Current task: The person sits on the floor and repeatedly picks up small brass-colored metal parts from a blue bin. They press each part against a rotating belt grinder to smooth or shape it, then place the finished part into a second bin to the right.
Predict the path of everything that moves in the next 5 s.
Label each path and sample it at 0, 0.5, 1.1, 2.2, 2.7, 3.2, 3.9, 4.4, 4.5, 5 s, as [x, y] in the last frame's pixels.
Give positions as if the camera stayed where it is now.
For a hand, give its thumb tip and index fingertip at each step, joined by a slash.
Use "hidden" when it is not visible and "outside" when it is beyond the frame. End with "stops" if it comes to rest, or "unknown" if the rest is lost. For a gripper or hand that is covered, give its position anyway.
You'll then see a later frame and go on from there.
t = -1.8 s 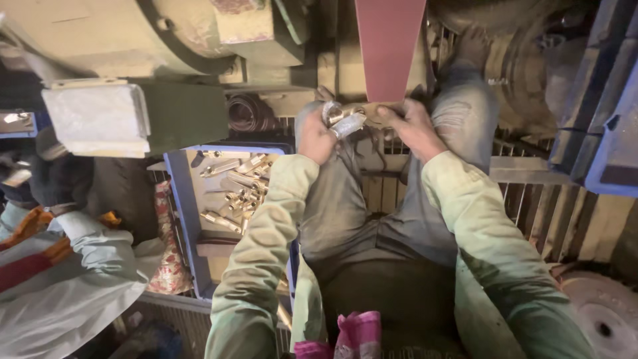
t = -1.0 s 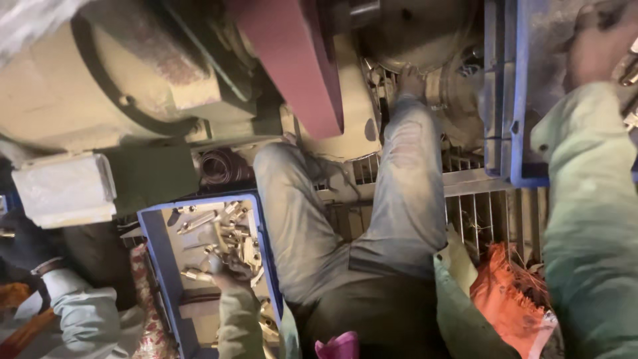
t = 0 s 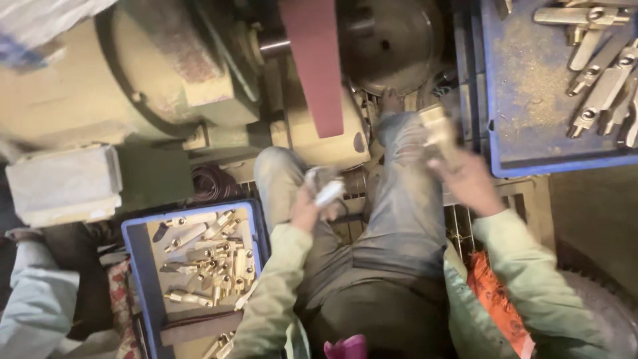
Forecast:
brass lever handle: [441, 138] [352, 160] [352, 150] [347, 153] [349, 147] [350, 151] [362, 146] [358, 143] [358, 144] [363, 155]
left hand: [331, 192]/[326, 177] [341, 174]/[342, 162] [337, 161]/[340, 160] [338, 164]/[335, 160] [330, 163]/[337, 157] [338, 169]/[332, 152] [341, 158]/[344, 154] [334, 155]/[337, 149] [335, 156]/[337, 147] [343, 167]/[340, 150]
right hand: [432, 162]/[435, 158] [369, 163]/[370, 158] [357, 157]/[356, 143] [360, 150]/[358, 144] [351, 148]/[346, 134] [369, 153]/[363, 139] [366, 152]/[365, 152] [359, 149]/[365, 140] [359, 148]/[364, 138] [371, 169]/[374, 158]

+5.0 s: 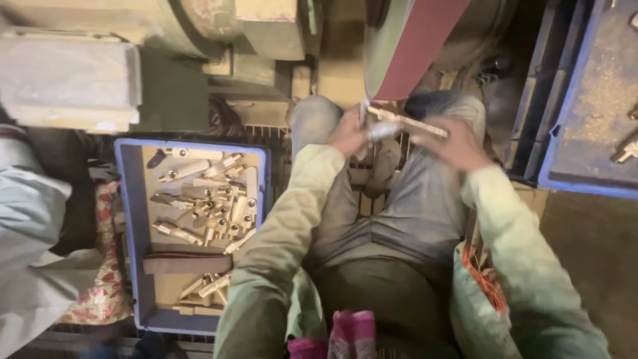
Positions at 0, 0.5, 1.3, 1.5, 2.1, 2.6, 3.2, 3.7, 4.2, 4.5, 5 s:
brass lever handle: [407, 122] [403, 138] [404, 110] [403, 111] [414, 135] [358, 112] [360, 111] [355, 109] [361, 142] [359, 126] [355, 108]
left hand: [381, 131]/[382, 112] [371, 142]/[377, 128] [375, 123]/[379, 114] [377, 121]/[379, 116] [389, 144]/[381, 126] [345, 129]/[339, 115] [342, 125]/[345, 107] [336, 123]/[336, 102] [338, 157]/[336, 151] [346, 145]/[335, 131] [327, 127]/[331, 105]
right hand: [414, 138]/[417, 127] [429, 153]/[415, 149] [410, 117]/[407, 110] [408, 115]/[408, 109] [425, 149]/[424, 137] [368, 116]/[361, 114] [374, 110]/[371, 108] [367, 108]/[363, 107] [389, 147]/[392, 128] [376, 128]/[373, 122] [366, 111]/[361, 108]

